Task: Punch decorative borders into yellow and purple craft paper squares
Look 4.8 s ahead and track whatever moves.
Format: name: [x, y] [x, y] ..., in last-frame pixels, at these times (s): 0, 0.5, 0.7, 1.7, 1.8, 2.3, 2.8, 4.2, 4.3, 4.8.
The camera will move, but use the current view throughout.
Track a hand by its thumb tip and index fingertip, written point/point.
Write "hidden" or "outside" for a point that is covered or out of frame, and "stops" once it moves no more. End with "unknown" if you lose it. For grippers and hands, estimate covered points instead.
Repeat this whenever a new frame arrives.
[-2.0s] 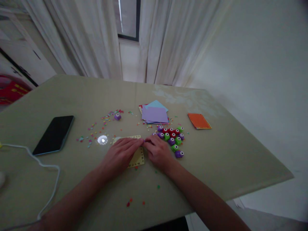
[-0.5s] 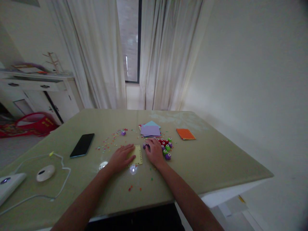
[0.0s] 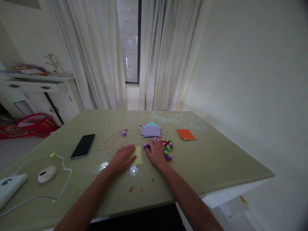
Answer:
yellow paper square with punched border: [133, 156] [133, 156] [133, 157] [140, 167] stops
purple mini craft punch: [124, 133] [124, 133] [124, 133] [124, 133] [124, 133] [124, 133] [132, 143] hidden hidden hidden
left hand: [135, 156]/[136, 148] [134, 156]/[136, 148] [136, 158]/[137, 150] [171, 166]/[167, 143] [172, 165]/[168, 143] [147, 139]/[143, 130] [133, 143]/[135, 141] [159, 149]/[164, 145] stops
right hand: [147, 147]/[147, 141] [151, 147]/[154, 138] [154, 144]/[157, 136] [167, 138]/[165, 137] [167, 138]/[165, 137] [168, 137]/[166, 137] [166, 138]/[165, 137] [167, 141]/[169, 140] [166, 144]/[168, 142] [167, 147]/[169, 143]

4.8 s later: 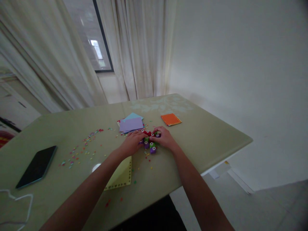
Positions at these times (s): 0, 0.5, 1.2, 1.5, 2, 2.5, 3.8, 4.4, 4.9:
left hand: [141, 144]/[149, 138] [145, 148]/[149, 139] [145, 148]/[149, 140] [146, 145]/[150, 140] [149, 145]/[151, 139] [156, 150]/[155, 147] [142, 147]/[142, 135] [142, 149]/[142, 133] [148, 152]/[145, 130]
right hand: [150, 138]/[152, 134] [150, 136]/[152, 132] [149, 133]/[151, 132] [154, 127]/[154, 128] [156, 129]/[156, 130] [153, 131]/[155, 132] [152, 140]/[157, 140] [150, 141]/[156, 141] [151, 131]/[151, 129]

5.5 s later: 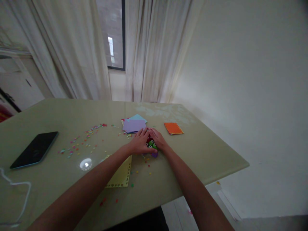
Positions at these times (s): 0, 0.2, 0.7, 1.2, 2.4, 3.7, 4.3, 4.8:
yellow paper square with punched border: [118, 171] [118, 171] [118, 171] [118, 171] [118, 171] [118, 171] [118, 171] [106, 182]
bunch of colorful mini craft punches: [149, 142] [150, 143] [151, 145] [145, 146] [105, 136] [108, 132] [102, 132] [102, 132]
left hand: [156, 151]/[152, 130] [159, 155]/[152, 131] [160, 155]/[154, 134] [155, 150]/[147, 132] [118, 140]/[110, 125] [114, 137]/[109, 122] [92, 124]/[91, 120] [110, 180]/[110, 165]
right hand: [149, 130]/[146, 131] [149, 131]/[145, 132] [149, 131]/[146, 132] [139, 136]/[137, 131] [93, 132]/[98, 127] [108, 117]/[107, 122] [110, 117]/[108, 122] [108, 120]/[108, 123]

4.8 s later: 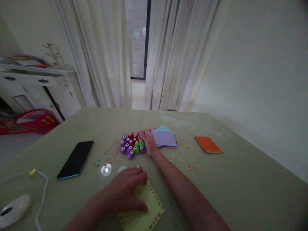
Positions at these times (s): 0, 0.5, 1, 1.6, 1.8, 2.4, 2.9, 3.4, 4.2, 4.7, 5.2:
yellow paper square with punched border: [139, 207] [135, 193] [134, 193] [138, 191] [139, 190] [140, 187] [145, 187] stops
green mini craft punch: [136, 150] [138, 149] [138, 155] [154, 168] [154, 168] [155, 170] [154, 169] [154, 166] stops
left hand: [147, 208]/[144, 186] [140, 195]/[144, 172] [140, 192]/[142, 171] [138, 192]/[143, 170] [139, 190]/[143, 172] [137, 187]/[144, 163] [141, 172]/[142, 162] [143, 167]/[141, 165] stops
right hand: [139, 132]/[138, 134] [135, 145]/[136, 144] [138, 152]/[139, 153] [154, 167]/[155, 168] [154, 169]/[155, 168] [155, 174]/[153, 169] [154, 173]/[150, 164] [154, 169]/[153, 160] stops

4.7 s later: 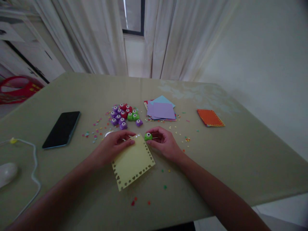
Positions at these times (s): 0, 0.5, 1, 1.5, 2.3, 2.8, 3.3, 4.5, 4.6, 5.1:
green mini craft punch: [148, 137] [148, 137] [148, 138] [147, 139] [145, 143] stops
left hand: [136, 140]/[136, 136] [137, 140]/[136, 137] [137, 140]/[136, 137] [136, 139]/[135, 136] [138, 142]/[139, 137] [139, 156]/[139, 142] [139, 157]/[140, 142] [139, 154]/[140, 142] stops
right hand: [146, 142]/[148, 134] [145, 143]/[147, 135] [145, 143]/[147, 134] [145, 144]/[145, 136] [145, 145]/[142, 140] [148, 144]/[145, 140] [147, 145]/[144, 140] [148, 143]/[145, 142] stops

